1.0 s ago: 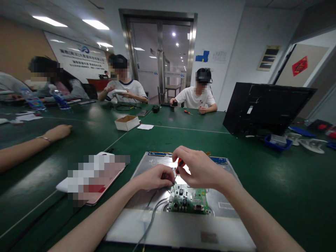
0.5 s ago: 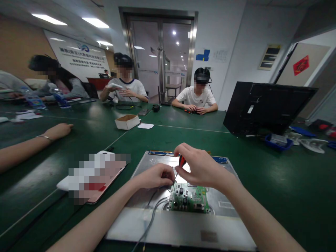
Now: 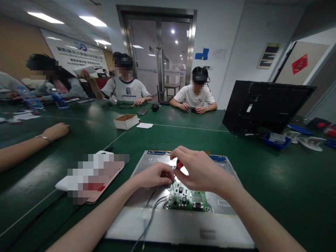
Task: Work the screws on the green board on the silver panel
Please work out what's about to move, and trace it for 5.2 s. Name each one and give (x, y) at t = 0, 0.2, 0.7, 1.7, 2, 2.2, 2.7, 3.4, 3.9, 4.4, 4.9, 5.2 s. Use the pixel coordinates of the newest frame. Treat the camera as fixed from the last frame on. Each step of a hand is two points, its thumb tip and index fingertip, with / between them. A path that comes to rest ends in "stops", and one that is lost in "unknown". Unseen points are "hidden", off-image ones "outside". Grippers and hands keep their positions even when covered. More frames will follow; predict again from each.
right hand: (176, 169)/(173, 163) (178, 168)/(172, 161) (181, 170)/(174, 162) (179, 168)/(176, 161) (176, 163)/(178, 158) (177, 167)/(176, 160) (176, 167)/(178, 160) (180, 167)/(175, 160) (177, 168)/(176, 161) (176, 166)/(178, 159) (176, 164)/(178, 159) (181, 167)/(175, 160)

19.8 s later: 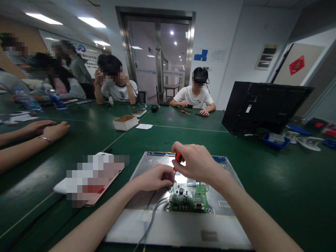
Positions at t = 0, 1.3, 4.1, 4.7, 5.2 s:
orange and black screwdriver: (177, 159) (177, 158) hidden hidden (254, 237)

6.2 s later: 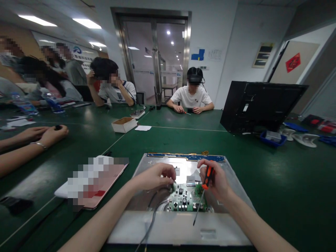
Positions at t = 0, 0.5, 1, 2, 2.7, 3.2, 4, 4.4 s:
orange and black screwdriver: (207, 181) (206, 180) (205, 180) (193, 157) (183, 181) (178, 182) (176, 184) (176, 183)
left hand: (173, 183)/(173, 183) (168, 208)/(170, 204) (167, 213)/(170, 212) (173, 214)/(173, 213) (169, 213)/(172, 210) (169, 212)/(171, 207) (170, 211)/(172, 205) (169, 209)/(172, 205)
right hand: (205, 161)/(200, 169) (204, 160)/(200, 168) (205, 160)/(200, 169) (194, 154)/(196, 154) (182, 183)/(187, 163) (177, 188)/(178, 167) (174, 191)/(174, 169) (174, 192)/(173, 169)

